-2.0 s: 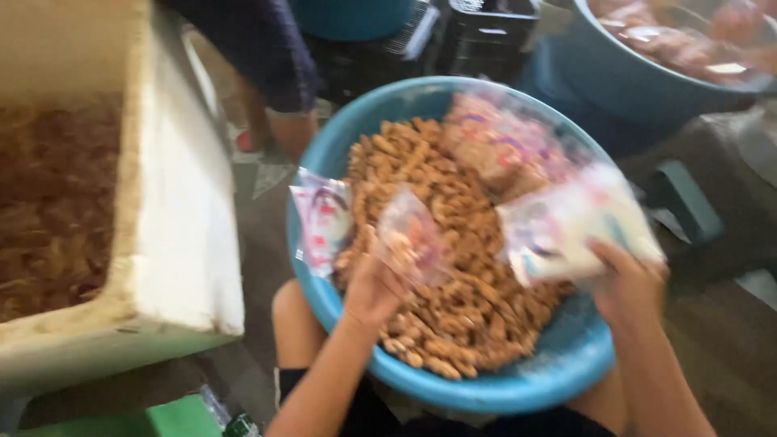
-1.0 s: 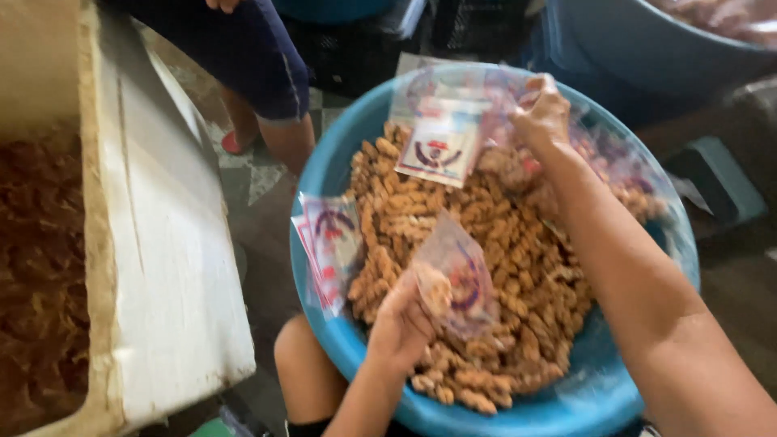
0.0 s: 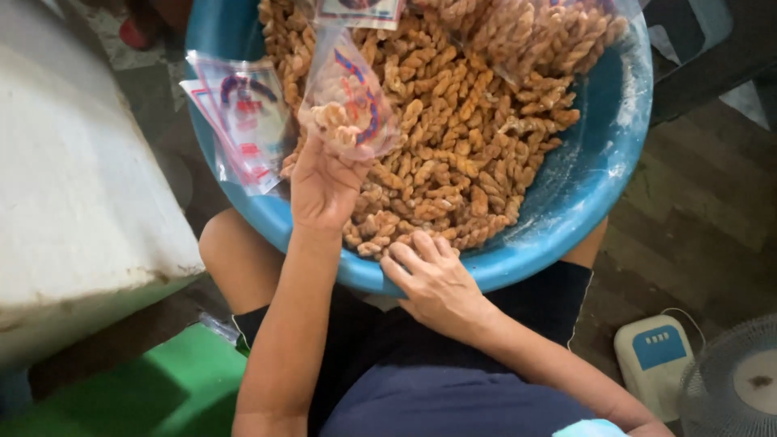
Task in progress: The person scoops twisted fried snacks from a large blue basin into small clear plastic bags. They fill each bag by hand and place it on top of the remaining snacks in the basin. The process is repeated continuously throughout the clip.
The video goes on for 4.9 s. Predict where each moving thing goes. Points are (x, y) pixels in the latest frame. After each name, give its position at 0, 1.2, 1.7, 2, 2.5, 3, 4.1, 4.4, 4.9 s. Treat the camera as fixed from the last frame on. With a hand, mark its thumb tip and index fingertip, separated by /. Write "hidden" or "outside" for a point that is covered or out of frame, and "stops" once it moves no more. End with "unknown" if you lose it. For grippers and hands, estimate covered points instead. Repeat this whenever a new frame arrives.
clear printed plastic snack bag: (346, 100) (383, 96) (425, 135) (370, 123) (361, 114) (357, 110) (385, 114) (422, 142) (434, 152)
twisted fried snack: hidden (512, 127) (421, 152) hidden hidden hidden hidden hidden hidden
left hand: (313, 133)/(333, 124) (343, 134)/(347, 128) (399, 159)/(407, 141) (354, 135)/(358, 120) (310, 127)/(352, 112) (309, 126)/(349, 113) (357, 131)/(390, 119) (354, 132)/(414, 140) (373, 126)/(426, 130)
right hand: (398, 288)/(382, 258) (558, 138)/(569, 128) (449, 159)/(462, 149) (488, 135)/(486, 143) (466, 174)/(472, 166) (469, 211)/(469, 204) (530, 140)/(531, 128) (538, 120)/(535, 114) (457, 146)/(461, 142)

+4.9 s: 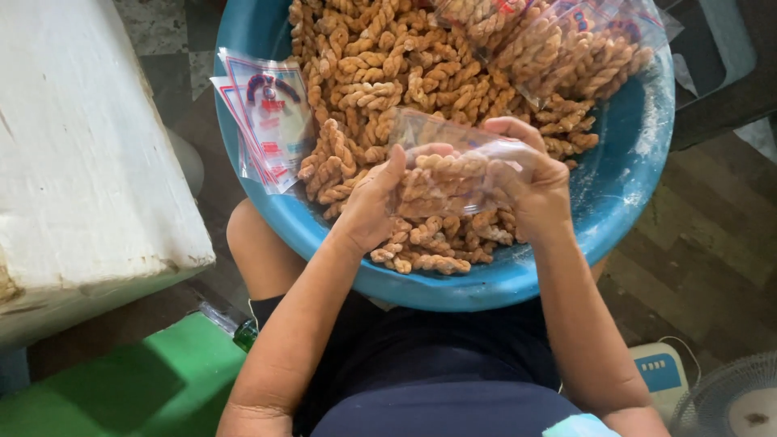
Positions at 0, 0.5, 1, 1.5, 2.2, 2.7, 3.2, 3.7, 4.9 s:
clear printed plastic snack bag: (459, 168) (449, 184) (406, 143) (399, 154) (421, 164) (429, 172) (435, 171) (455, 187) (447, 177)
twisted fried snack: hidden hidden hidden hidden (523, 162) (462, 155) hidden hidden hidden
left hand: (403, 138)/(453, 145) (425, 157)/(439, 139) (359, 125)/(387, 123) (326, 127)/(379, 124) (339, 120)/(408, 118) (365, 132)/(406, 132) (373, 147)/(409, 147) (406, 155)/(431, 156) (432, 154)/(435, 145)
right hand: (482, 163)/(486, 160) (476, 166)/(479, 164) (488, 194)/(489, 185) (499, 171)/(497, 166) (551, 174)/(548, 163) (491, 170)/(505, 153) (493, 171)/(503, 148) (480, 170)/(496, 152) (477, 149)/(466, 157)

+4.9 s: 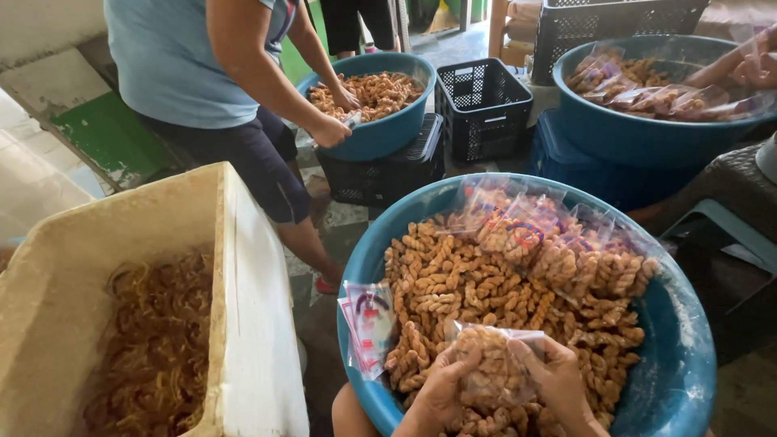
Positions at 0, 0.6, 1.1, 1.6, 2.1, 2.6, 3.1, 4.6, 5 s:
clear printed plastic snack bag: (495, 364) (491, 369) (500, 361) (508, 372) (447, 296) (445, 294) (459, 298) (504, 336) (499, 337)
left hand: (479, 345)/(483, 339) (478, 345)/(488, 343) (477, 423)/(499, 349) (486, 401)/(493, 355) (415, 281)/(437, 287) (412, 284)/(438, 275) (412, 286)/(447, 277) (462, 301)/(493, 308) (491, 317)/(498, 320)
right hand: (516, 341)/(510, 348) (508, 344)/(508, 346) (498, 351)/(492, 348) (510, 356)/(507, 353) (604, 356)/(602, 353) (545, 357)/(545, 347) (584, 339)/(583, 318) (524, 345)/(531, 332) (512, 346)/(512, 338)

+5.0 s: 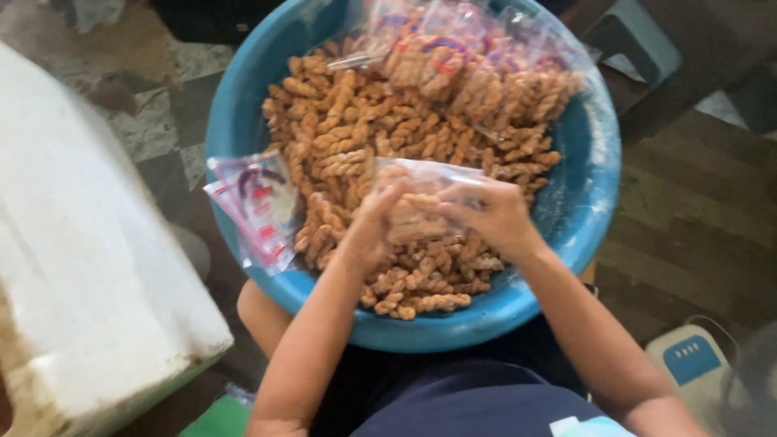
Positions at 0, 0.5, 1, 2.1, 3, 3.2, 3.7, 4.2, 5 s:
clear printed plastic snack bag: (422, 200) (397, 173) (374, 159) (415, 168) (546, 120) (554, 119) (549, 123) stops
clear printed plastic snack bag: hidden hidden hidden hidden hidden (255, 207) (246, 193) (235, 185) (412, 262)
left hand: (411, 178)/(417, 178) (384, 167)/(395, 164) (333, 156)/(361, 146) (411, 182)/(414, 180) (277, 177)/(277, 164) (237, 193)/(199, 185) (210, 185)/(208, 198) (185, 183)/(202, 175) (393, 247)/(382, 260)
right hand: (438, 208)/(438, 199) (524, 155)/(526, 139) (500, 185)/(515, 161) (427, 189)/(445, 153) (571, 128)/(565, 100) (559, 140)/(560, 115) (524, 188)/(525, 166) (511, 200)/(514, 169) (429, 267)/(432, 227)

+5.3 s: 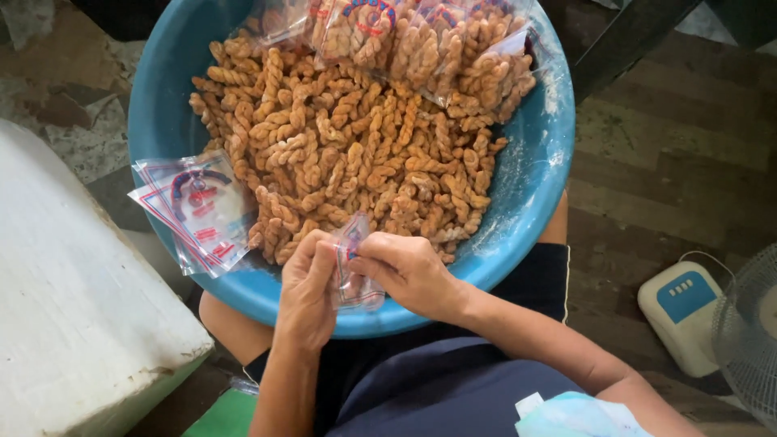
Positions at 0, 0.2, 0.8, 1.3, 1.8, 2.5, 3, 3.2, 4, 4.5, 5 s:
clear printed plastic snack bag: (356, 261) (344, 245) (291, 209) (343, 179) (376, 183) (341, 133) (265, 120) (261, 122) (343, 151) (274, 134) (274, 136)
twisted fried snack: hidden hidden hidden (362, 192) (345, 186) (322, 178) (274, 159) (269, 161) hidden hidden hidden
twisted fried snack: hidden hidden hidden hidden hidden hidden hidden (313, 196) (332, 175) hidden hidden
left hand: (324, 238)/(331, 255) (318, 248)/(312, 248) (279, 212)/(303, 182) (321, 186)/(323, 173) (364, 171)/(370, 171) (271, 174)/(291, 154) (247, 166)/(254, 157) (244, 166)/(254, 157) (321, 183)/(324, 162) (245, 166)/(268, 160) (234, 165)/(257, 162)
right hand: (352, 260)/(356, 264) (359, 247)/(360, 256) (430, 170)/(434, 161) (375, 194)/(370, 180) (373, 209)/(374, 201) (357, 180)/(370, 174) (325, 221)/(336, 211) (318, 220)/(328, 211) (352, 186)/(352, 168) (406, 232)/(401, 208) (395, 166)/(393, 161)

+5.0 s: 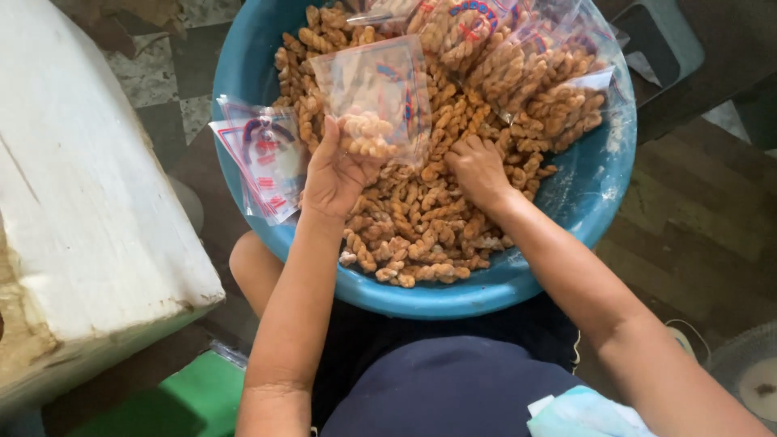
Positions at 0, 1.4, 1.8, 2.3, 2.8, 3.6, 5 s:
clear printed plastic snack bag: (374, 102) (375, 103) (371, 103) (423, 133) (378, 108) (408, 126) (390, 115)
twisted fried snack: hidden hidden (454, 129) (456, 114) hidden hidden hidden
left hand: (327, 120)/(348, 123) (346, 122)/(365, 130) (309, 116)/(354, 120) (367, 122)/(403, 133) (315, 115)/(360, 117) (363, 122)/(392, 113) (356, 111)/(378, 115)
right hand: (451, 165)/(449, 160) (472, 109)/(469, 105) (458, 130)/(460, 118) (486, 121)/(500, 106) (448, 154)/(445, 137) (472, 120)/(488, 99) (475, 174)/(485, 164)

